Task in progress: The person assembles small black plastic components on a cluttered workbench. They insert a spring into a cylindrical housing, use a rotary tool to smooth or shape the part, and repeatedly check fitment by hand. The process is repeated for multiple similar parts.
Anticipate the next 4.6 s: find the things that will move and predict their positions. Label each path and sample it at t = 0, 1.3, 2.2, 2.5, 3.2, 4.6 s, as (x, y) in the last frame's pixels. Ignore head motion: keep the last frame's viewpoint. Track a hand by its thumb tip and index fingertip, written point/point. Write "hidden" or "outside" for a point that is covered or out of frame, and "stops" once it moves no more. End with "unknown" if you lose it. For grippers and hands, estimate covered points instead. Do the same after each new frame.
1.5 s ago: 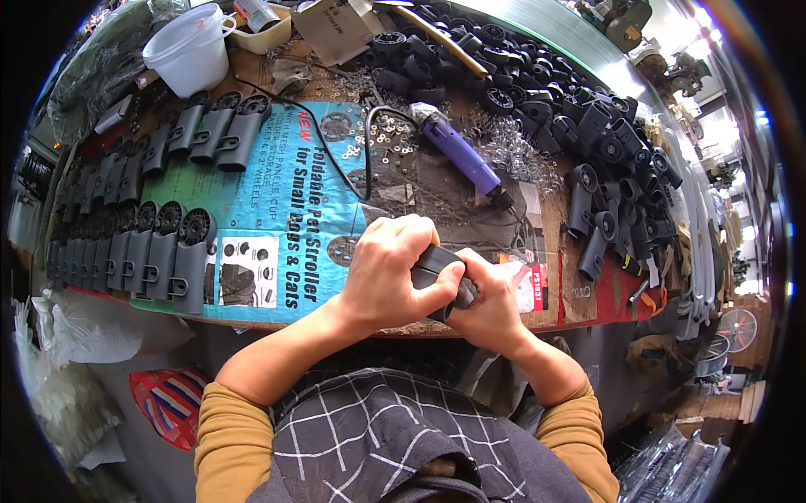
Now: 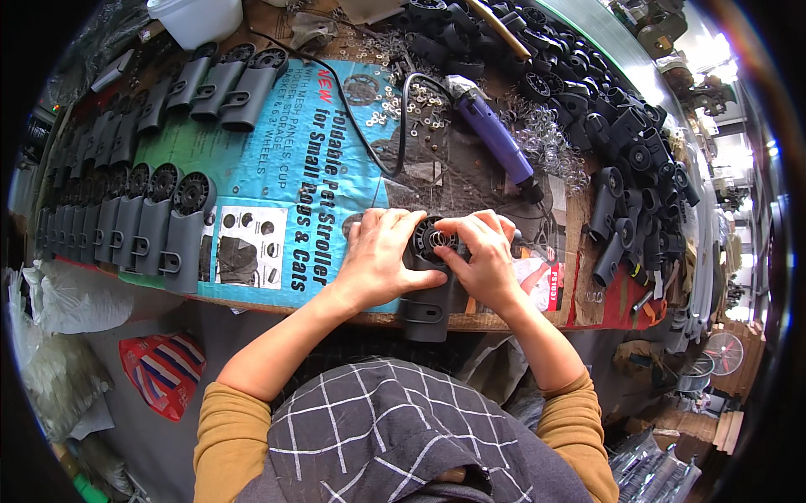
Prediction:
dark plastic tubular housing: (428, 283) (429, 286) (443, 301) (465, 309) (427, 285) (466, 269)
round black plastic joint cap: (510, 236) (436, 234) (466, 255) (458, 286) (427, 242) (407, 237)
small metal coil spring: (437, 239) hidden hidden hidden hidden (409, 234)
left hand: (436, 279)/(417, 214) (431, 257)/(419, 216) (486, 267)/(471, 243) (479, 322)/(450, 263) (448, 239)/(440, 219) (408, 267)/(399, 206)
right hand: (437, 250)/(439, 226) (448, 252)/(445, 221) (453, 299)/(453, 246) (442, 320)/(454, 283) (436, 266)/(434, 246) (481, 218)/(488, 213)

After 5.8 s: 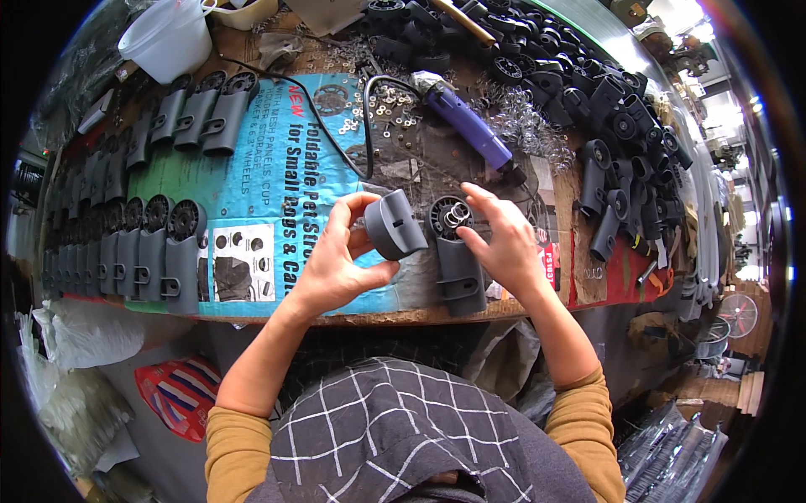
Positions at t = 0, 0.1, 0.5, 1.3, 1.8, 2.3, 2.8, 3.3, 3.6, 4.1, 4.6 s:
dark plastic tubular housing: (457, 257) (457, 257) (457, 257) (461, 268) (461, 269) (471, 291) (411, 260) (412, 289) stops
round black plastic joint cap: (394, 225) (404, 229) (513, 232) (460, 223) (469, 229) (454, 265) (410, 224) (408, 241) (411, 240) (412, 237) (414, 233)
left hand: (396, 268)/(378, 202) (409, 274)/(391, 199) (455, 264)/(417, 194) (452, 241)/(437, 209) (495, 207)/(471, 227) (470, 296)/(444, 238) (420, 231)/(402, 201) (433, 254)/(413, 208) (432, 256)/(415, 214) unknown
right hand: (464, 226)/(469, 191) (464, 237)/(477, 200) (521, 245)/(526, 223) (477, 240)/(466, 211) (471, 238)/(479, 206) (448, 301)/(455, 265) (412, 275)/(411, 244) (424, 224)/(418, 227) (432, 159)/(435, 158) (436, 128)/(440, 128) (421, 238)/(422, 232)

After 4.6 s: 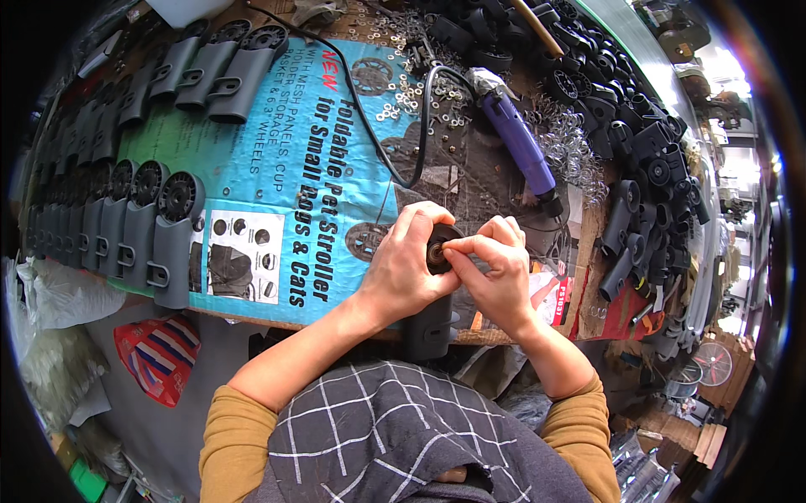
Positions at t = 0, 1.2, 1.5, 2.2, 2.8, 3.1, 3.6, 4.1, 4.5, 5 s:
purple electric screwdriver: (515, 141) (515, 141) (514, 136) (637, 244) (632, 295) (629, 295) (606, 329) (588, 352) (573, 332) (583, 137)
left hand: (456, 268)/(447, 215) (459, 265)/(453, 250) (457, 261)/(454, 252) (456, 258)/(457, 248) (454, 262)/(453, 249) (453, 260)/(454, 250) (452, 264)/(448, 251) (445, 256)/(452, 216) (457, 260)/(454, 221) (455, 250)/(452, 215)
right hand: (447, 256)/(450, 250) (465, 258)/(464, 251) (508, 154)/(523, 122) (659, 248)/(636, 194) (669, 340)/(644, 229) (664, 348)/(637, 228) (625, 403)/(623, 241) (573, 414)/(606, 260) (561, 422)/(575, 255) (558, 121)/(569, 124)

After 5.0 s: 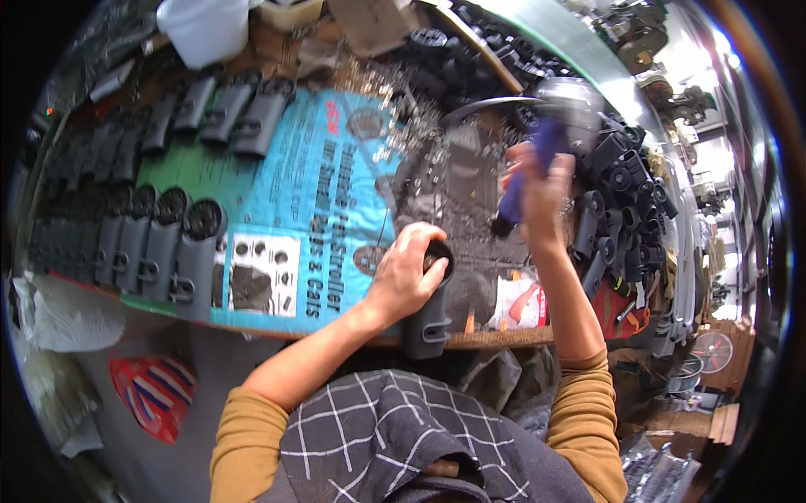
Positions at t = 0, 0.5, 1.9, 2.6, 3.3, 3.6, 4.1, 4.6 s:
purple electric screwdriver: (539, 157) (483, 165) stops
dark plastic tubular housing: (427, 306) (486, 238) hidden hidden hidden hidden hidden hidden
round black plastic joint cap: (435, 260) (490, 186) hidden hidden hidden hidden hidden hidden
dark plastic tubular housing: (262, 117) (262, 117) (262, 117) (262, 117) (439, 294) (443, 291) (448, 283) (445, 301)
small metal coil spring: hidden hidden (478, 219) (455, 237) (451, 254) (450, 256) (450, 256) hidden
round black plastic joint cap: hidden hidden hidden hidden hidden hidden (531, 117) (487, 248)
left hand: (444, 264)/(439, 235) (506, 187)/(495, 149) (472, 231)/(471, 203) (464, 249)/(453, 216) (457, 284)/(442, 229) (458, 289)/(435, 230) (466, 279)/(444, 222) (470, 236)/(474, 226)
right hand: (517, 147)/(529, 149) (483, 235)/(481, 213) (479, 227)/(484, 227) (463, 240)/(461, 221) (451, 261)/(453, 242) (508, 172)/(513, 168) (542, 125)/(541, 116) (508, 265)/(515, 222)

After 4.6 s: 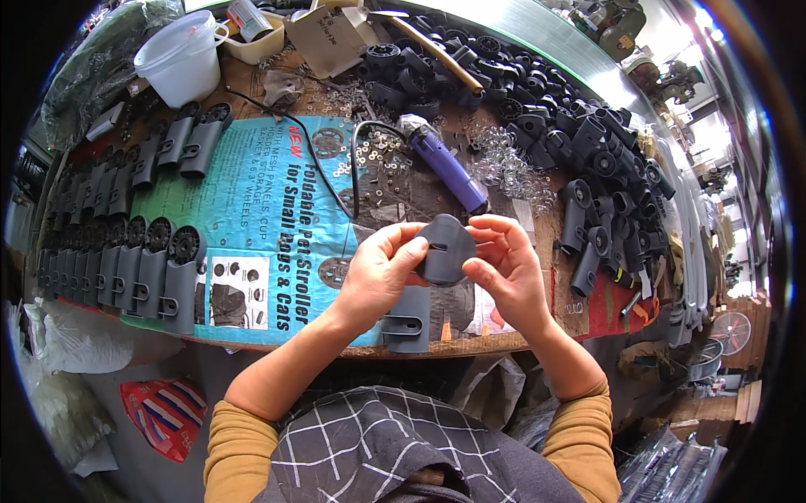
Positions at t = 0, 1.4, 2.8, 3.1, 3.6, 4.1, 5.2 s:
dark plastic tubular housing: (408, 308) (409, 306) (447, 324) (431, 287) (402, 310) stops
round black plastic joint cap: (445, 249) (416, 256) (436, 299) (416, 265) (399, 262) stops
left hand: (424, 239)/(434, 229) (416, 284)/(397, 240) (454, 328)/(417, 281) (422, 290)/(412, 231) (423, 271)/(399, 233) stops
right hand: (466, 265)/(472, 219) (429, 273)/(420, 243) (434, 333)/(435, 294) (424, 284)/(434, 263) (413, 258)/(414, 252) (384, 198)/(390, 196) (412, 238)/(417, 234)

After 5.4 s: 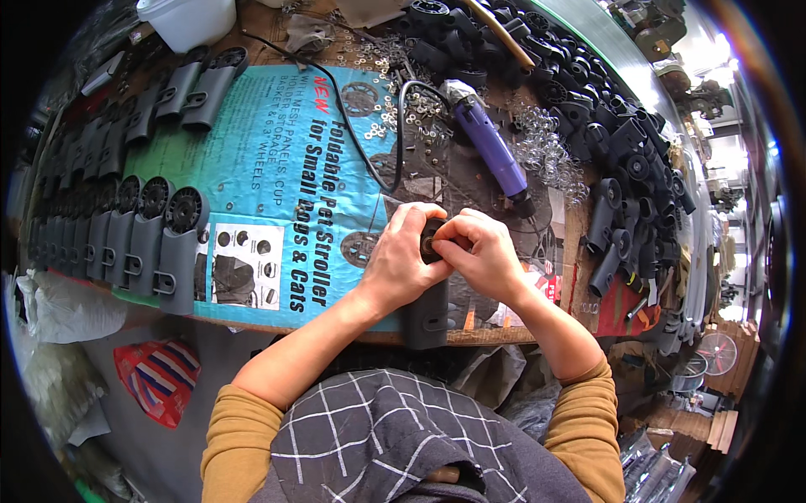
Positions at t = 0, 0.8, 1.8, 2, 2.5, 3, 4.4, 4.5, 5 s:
purple electric screwdriver: (489, 145) (489, 145) (483, 136) (531, 138) (619, 264) (609, 279) (569, 259) (566, 260) (480, 119)
left hand: (452, 259)/(440, 212) (457, 258)/(442, 213) (457, 257)/(442, 251) (458, 259)/(445, 253) (458, 257)/(441, 251) (450, 259)/(442, 253) (434, 249)/(444, 214) (434, 248)/(444, 215) (442, 239)/(440, 210)
right hand: (438, 246)/(444, 243) (426, 180)/(441, 174) (481, 155)/(501, 123) (505, 164)/(533, 131) (648, 284)/(616, 220) (635, 301)/(573, 227) (526, 298)/(536, 195) (533, 294)/(505, 209) (464, 152)/(500, 129)

